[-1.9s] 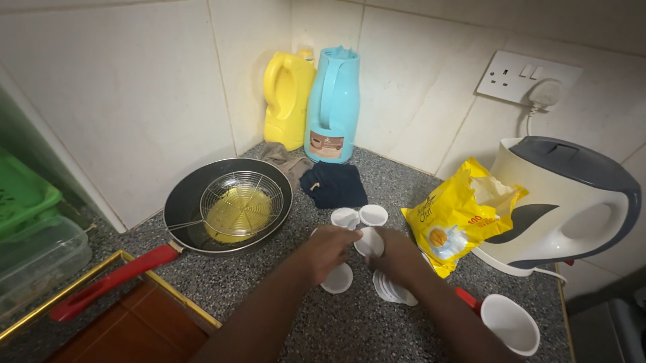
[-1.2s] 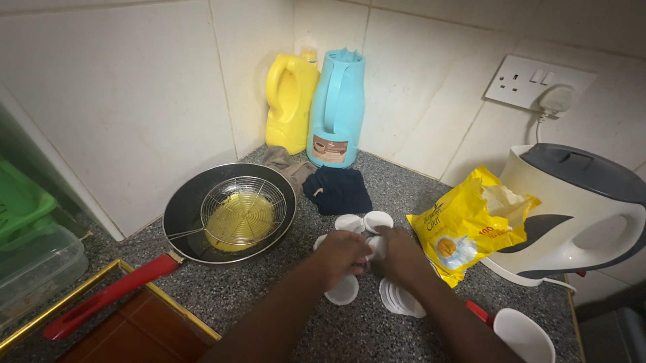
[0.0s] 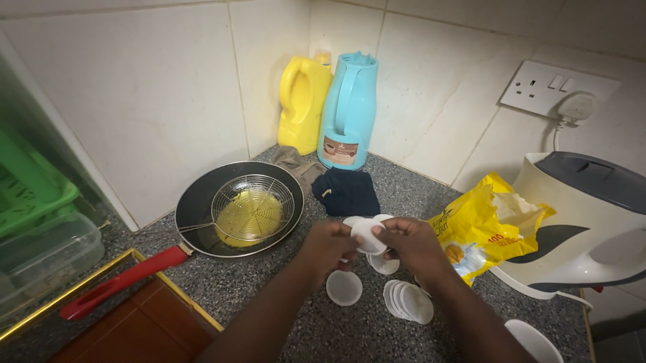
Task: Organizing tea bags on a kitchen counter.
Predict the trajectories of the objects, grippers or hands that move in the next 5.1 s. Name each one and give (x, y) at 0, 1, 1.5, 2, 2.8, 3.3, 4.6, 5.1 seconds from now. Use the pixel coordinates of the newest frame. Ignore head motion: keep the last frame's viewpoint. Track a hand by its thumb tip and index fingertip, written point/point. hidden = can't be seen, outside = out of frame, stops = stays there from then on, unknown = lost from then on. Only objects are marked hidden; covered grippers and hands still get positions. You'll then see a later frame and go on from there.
round white tea bag: (368, 236) (368, 244) (356, 266) (343, 283) stops
round white tea bag: (385, 262) (385, 262) (385, 262) (385, 262) (385, 262) (386, 247) (379, 244) (390, 224)
left hand: (361, 239)/(359, 242) (359, 236)/(359, 248) (346, 264)/(344, 266) (333, 281)/(328, 278) (356, 233)/(355, 235) (369, 232)/(369, 232) (373, 219)/(377, 213) (389, 219)/(388, 224)
right hand: (377, 229)/(372, 233) (376, 242)/(373, 244) (366, 267)/(367, 265) (352, 288)/(355, 280) (418, 239)/(409, 225) (395, 268)/(394, 244) (380, 248)/(385, 239) (393, 219)/(397, 207)

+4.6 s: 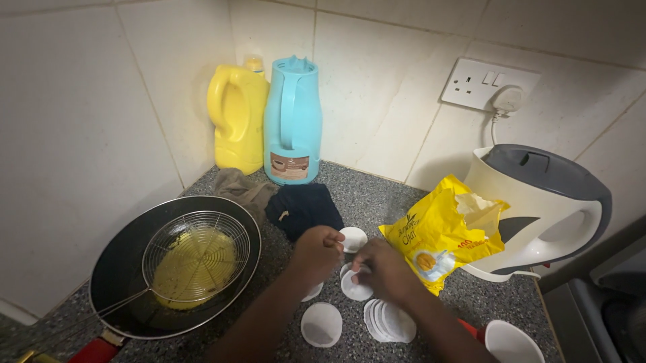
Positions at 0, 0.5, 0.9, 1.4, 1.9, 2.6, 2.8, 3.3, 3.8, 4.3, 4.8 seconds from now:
round white tea bag: (356, 284) (365, 261) (360, 264) (358, 278) (348, 274) (353, 267) stops
round white tea bag: (399, 322) (399, 322) (399, 322) (399, 322) (399, 322) (399, 322) (399, 322) (399, 322) (393, 321) (390, 329) outside
left hand: (341, 249)/(344, 241) (360, 250)/(359, 254) (350, 245)/(352, 250) (352, 254)/(348, 254) (342, 247)/(339, 244) (344, 245)/(345, 247) (369, 249)/(367, 254) (399, 277)/(397, 278) (377, 288)/(384, 284) (379, 304)/(387, 300) (380, 323)/(389, 314)
right hand: (355, 281)/(359, 271) (365, 251)/(365, 233) (365, 256)/(361, 256) (359, 271)/(357, 264) (353, 291)/(344, 261) (365, 253)/(365, 242) (399, 256)/(388, 240) (420, 283)/(416, 262) (396, 328)/(384, 297) (384, 341)/(380, 314) outside/(382, 350)

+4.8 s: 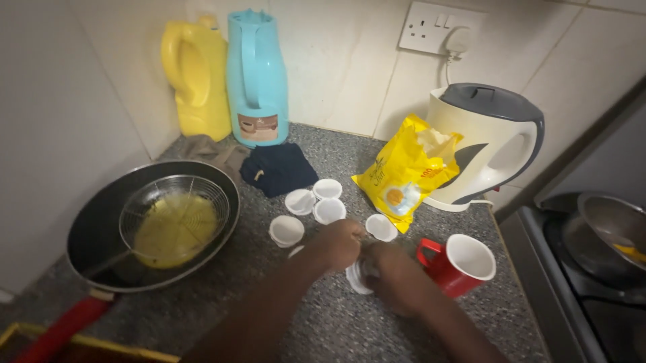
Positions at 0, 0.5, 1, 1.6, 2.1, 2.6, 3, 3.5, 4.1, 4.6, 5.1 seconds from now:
round white tea bag: (363, 276) (383, 295) (382, 291) (379, 289) (378, 290) (375, 272) (380, 227) (385, 222) stops
left hand: (354, 242)/(361, 236) (357, 248)/(359, 241) (369, 259)/(363, 247) (356, 242)/(361, 236) (358, 250)/(365, 244) (366, 240)/(371, 242) (375, 224)/(375, 227) (377, 218)/(376, 217) (377, 212)/(372, 212) stops
right hand: (367, 284)/(356, 261) (383, 274)/(380, 251) (385, 276)/(378, 249) (385, 294)/(363, 259) (381, 295)/(362, 274) (375, 276)/(383, 270) (388, 231)/(388, 219) (394, 221)/(390, 223) (409, 211)/(404, 211) (398, 216)/(397, 211) (400, 214)/(397, 202)

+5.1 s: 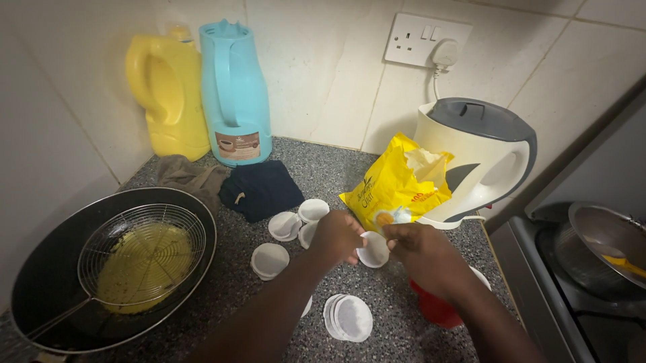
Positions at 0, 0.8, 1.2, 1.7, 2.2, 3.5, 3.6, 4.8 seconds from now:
round white tea bag: (353, 318) (353, 318) (353, 318) (357, 327) (352, 310) (355, 275) (352, 273) (331, 259)
left hand: (366, 240)/(361, 237) (348, 258)/(350, 248) (344, 297)/(345, 281) (345, 320)/(345, 299) (357, 337)/(346, 312) (345, 272)/(342, 277) (342, 269)/(341, 275) (327, 248)/(324, 249)
right hand: (390, 246)/(386, 230) (358, 282)/(353, 267) (359, 331)/(343, 306) (356, 333)/(354, 308) (353, 336)/(349, 309) (360, 272)/(357, 277) (359, 275)/(357, 280) (331, 261)/(348, 255)

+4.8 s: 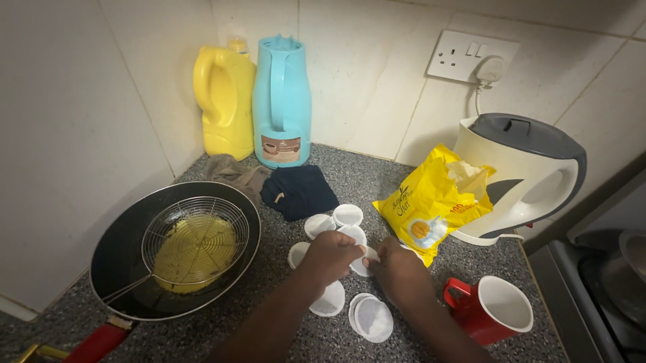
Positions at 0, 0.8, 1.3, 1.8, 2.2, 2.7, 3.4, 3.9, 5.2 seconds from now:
round white tea bag: (364, 261) (369, 271) (374, 278) (374, 278) (374, 278) hidden hidden hidden hidden
round white tea bag: (373, 319) (373, 319) (377, 328) (377, 330) (375, 330) (377, 279) (372, 270) stops
left hand: (363, 249)/(358, 251) (367, 258)/(361, 259) (366, 294)/(365, 290) (361, 301)/(365, 297) (366, 301)/(365, 299) (374, 284)/(369, 281) (364, 271)/(359, 267) (373, 266)/(364, 252) (368, 271)/(365, 262)
right hand: (366, 262)/(382, 258) (372, 290)/(380, 270) (375, 327)/(370, 297) (376, 338)/(373, 300) (374, 337)/(380, 314) (382, 282)/(384, 271) (381, 272)/(391, 260) (374, 267)/(384, 267) (382, 312)/(372, 279)

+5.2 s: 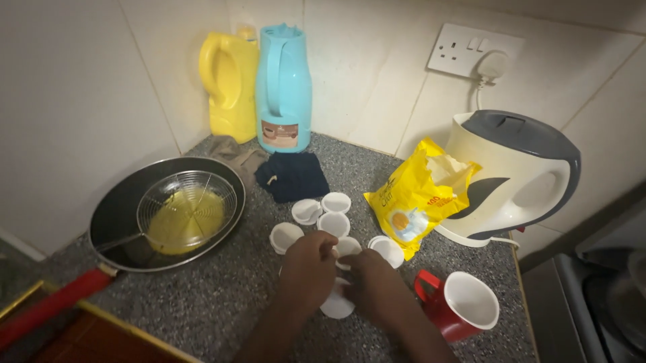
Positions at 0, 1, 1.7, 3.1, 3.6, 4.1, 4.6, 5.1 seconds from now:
round white tea bag: (337, 300) hidden (373, 194) (408, 189) (409, 183) (416, 175) (412, 178) (419, 175)
left hand: (332, 250)/(332, 242) (343, 240)/(341, 255) (358, 186)/(362, 195) (392, 171)/(394, 182) (387, 166)/(388, 174) (386, 160)/(389, 167) (392, 162)/(400, 168) (395, 179)/(393, 147)
right hand: (344, 291)/(340, 260) (341, 254)/(343, 244) (378, 191)/(373, 192) (410, 174)/(405, 178) (410, 167)/(407, 174) (409, 166)/(405, 174) (412, 163)/(408, 164) (417, 165)/(415, 169)

